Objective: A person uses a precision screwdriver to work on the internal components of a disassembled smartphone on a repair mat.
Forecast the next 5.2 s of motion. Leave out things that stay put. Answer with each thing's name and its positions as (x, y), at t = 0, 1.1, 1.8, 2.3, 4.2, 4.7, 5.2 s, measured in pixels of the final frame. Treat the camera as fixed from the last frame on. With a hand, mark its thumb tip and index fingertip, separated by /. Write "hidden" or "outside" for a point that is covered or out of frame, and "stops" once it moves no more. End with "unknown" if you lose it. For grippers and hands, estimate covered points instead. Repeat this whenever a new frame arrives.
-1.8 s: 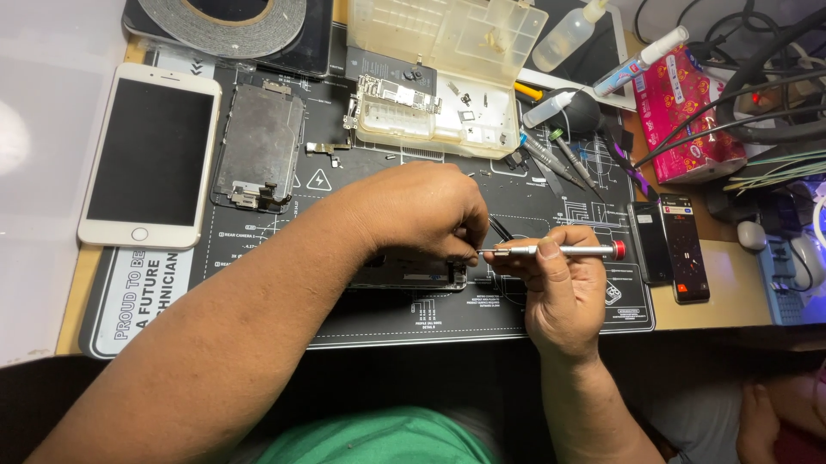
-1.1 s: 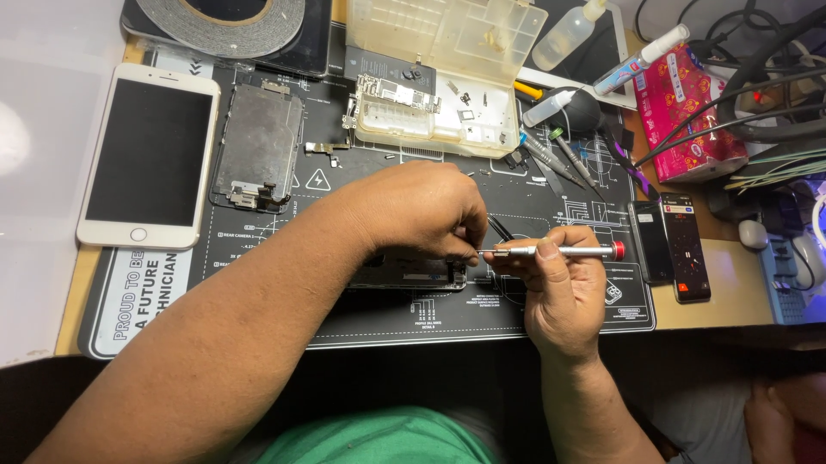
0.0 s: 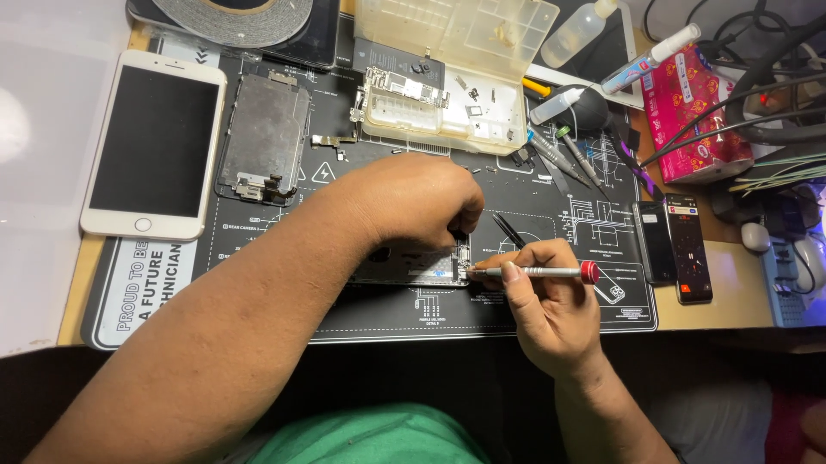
silver precision screwdriver with red cap: (537, 272) (508, 259) (514, 255) (513, 257) (601, 236) (591, 236) (589, 231)
right hand: (501, 266)/(511, 270) (482, 269)/(535, 225) (515, 253)/(530, 225) (521, 252)/(529, 220) (612, 227)/(645, 207) (613, 227)/(633, 210) (610, 229)/(629, 228)

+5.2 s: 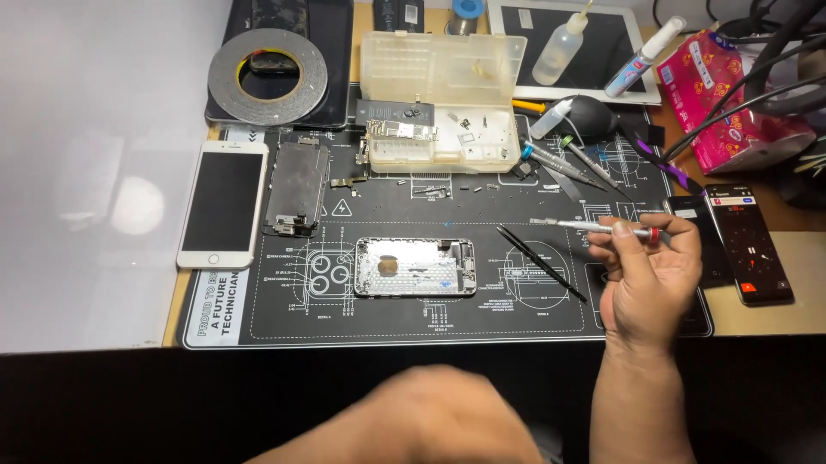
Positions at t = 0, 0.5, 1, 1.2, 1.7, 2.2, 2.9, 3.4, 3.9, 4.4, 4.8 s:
silver precision screwdriver with red cap: (598, 228) (605, 244) (585, 256) (572, 255) (574, 258) (535, 252) (546, 265) stops
open silver phone housing: (414, 267) (420, 268) (435, 301) (435, 303) (426, 295) (423, 296) (420, 296) (423, 295) stops
right hand: (623, 225)/(644, 221) (616, 258)/(636, 270) (603, 264)/(601, 251) (599, 265)/(595, 252) (600, 264)/(597, 250) (551, 277)/(555, 264) (489, 308)/(488, 291) (497, 294)/(495, 276) (465, 330)/(469, 264) (443, 334)/(437, 256) (445, 327)/(440, 266)

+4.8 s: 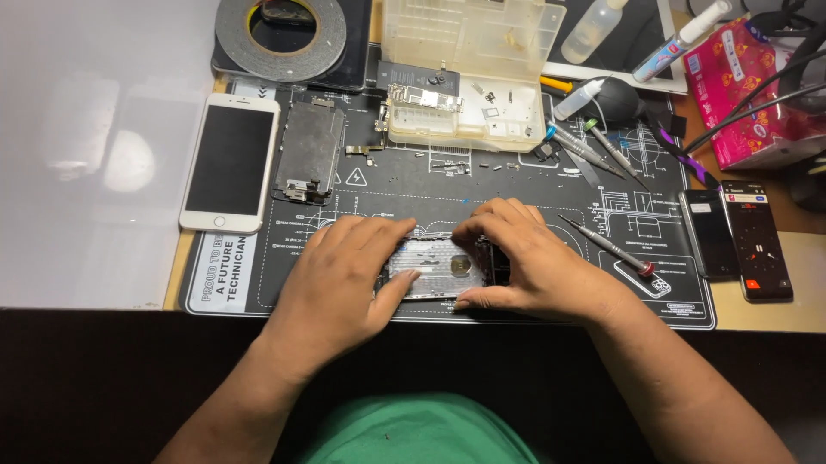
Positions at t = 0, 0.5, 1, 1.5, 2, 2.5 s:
open silver phone housing: (438, 268) (461, 246) (448, 257) (449, 260) (432, 251) (445, 258)
left hand: (415, 277)/(413, 227) (436, 245)/(448, 240) (429, 252)/(444, 246) (431, 253)/(449, 249) (421, 242)/(425, 212) (449, 298)/(440, 224)
right hand: (459, 305)/(457, 243) (508, 234)/(479, 232) (478, 249)/(444, 246) (479, 257)/(445, 250) (532, 254)/(523, 223) (559, 249)/(561, 249)

